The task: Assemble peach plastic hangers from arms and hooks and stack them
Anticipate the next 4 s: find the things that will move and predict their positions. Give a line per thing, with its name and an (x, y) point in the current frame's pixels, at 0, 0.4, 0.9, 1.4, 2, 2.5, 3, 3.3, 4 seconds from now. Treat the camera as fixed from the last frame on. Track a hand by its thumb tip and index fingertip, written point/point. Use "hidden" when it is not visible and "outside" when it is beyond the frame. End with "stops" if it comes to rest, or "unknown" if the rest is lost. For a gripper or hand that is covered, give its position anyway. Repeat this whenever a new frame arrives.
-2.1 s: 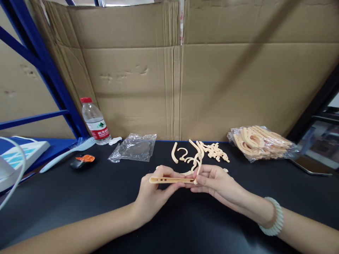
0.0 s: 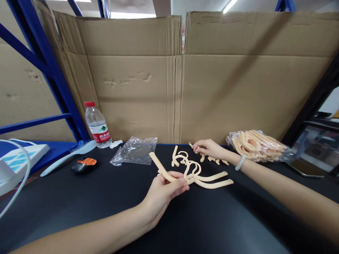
peach plastic hanger arm: (165, 173) (166, 174) (167, 175) (167, 175) (171, 178) (171, 180) (167, 178) (165, 169) (178, 190)
peach plastic hanger hook: (192, 167) (187, 166) (188, 165) (188, 165) (188, 171) (191, 179) (188, 166) (187, 160) (195, 171)
peach plastic hanger arm: (194, 147) (204, 145) (200, 150) (202, 152) (208, 166) (205, 169) (203, 164) (211, 174) (216, 191)
left hand: (189, 179)/(184, 178) (191, 180)/(186, 179) (193, 182)/(187, 181) (192, 182)/(187, 181) (195, 189)/(190, 187) (197, 197)/(192, 194) (194, 183)/(190, 186) (186, 173)/(178, 175) (175, 189)/(171, 188)
right hand: (195, 150)/(195, 153) (205, 151)/(203, 150) (205, 168)/(199, 167) (204, 168)/(202, 165) (197, 183)/(194, 178) (196, 190)/(194, 186) (194, 185)/(197, 183) (217, 175)/(218, 171) (226, 191)/(224, 192)

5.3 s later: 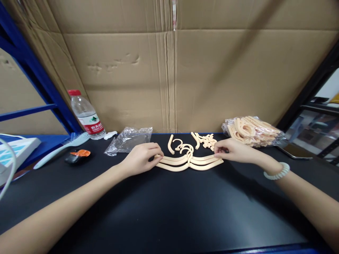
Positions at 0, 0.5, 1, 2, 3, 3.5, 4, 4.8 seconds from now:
peach plastic hanger arm: (169, 145) (169, 145) (169, 144) (166, 155) (167, 162) (171, 165) (168, 157) (168, 158)
peach plastic hanger hook: (179, 144) (179, 144) (176, 144) (191, 143) (195, 152) (195, 154) (197, 152) (180, 153)
left hand: (161, 157)/(163, 159) (160, 151)/(164, 146) (172, 143)/(170, 140) (180, 162)/(170, 157) (181, 167)/(175, 166) (183, 171)/(181, 169) (181, 163)/(174, 160) (189, 169)/(186, 166)
right hand: (214, 155)/(218, 158) (207, 145)/(206, 147) (177, 152)/(176, 150) (194, 158)/(193, 150) (188, 169)/(188, 168) (188, 172)/(189, 170) (188, 165)/(186, 167) (199, 146)/(195, 148)

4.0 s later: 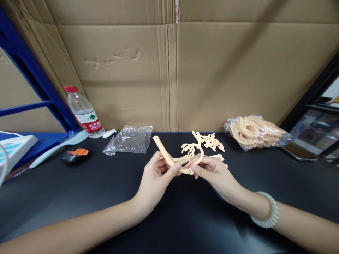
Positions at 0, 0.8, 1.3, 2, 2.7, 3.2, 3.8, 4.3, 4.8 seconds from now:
peach plastic hanger arm: (168, 159) (168, 159) (164, 158) (165, 164) (162, 161) (172, 175) (169, 175) (159, 178) (159, 178)
peach plastic hanger hook: (199, 153) (182, 154) (179, 154) (177, 163) (179, 155) (188, 162) (185, 156) (181, 154) (176, 153)
peach plastic hanger arm: (198, 140) (199, 139) (192, 134) (195, 151) (190, 151) (211, 173) (210, 171) stops
left hand: (182, 164)/(175, 161) (190, 171)/(188, 167) (188, 169)/(186, 167) (187, 173)/(184, 174) (185, 171)/(181, 172) (175, 164)/(169, 163) (153, 158)/(153, 161) (70, 139)/(60, 150) (75, 163)/(68, 158)
right hand: (190, 167)/(188, 168) (201, 145)/(196, 148) (205, 141)/(200, 143) (189, 168)/(187, 166) (184, 172)/(186, 173) (216, 169)/(215, 165) (213, 172)/(215, 169) (95, 149)/(95, 152) (45, 153)/(52, 150)

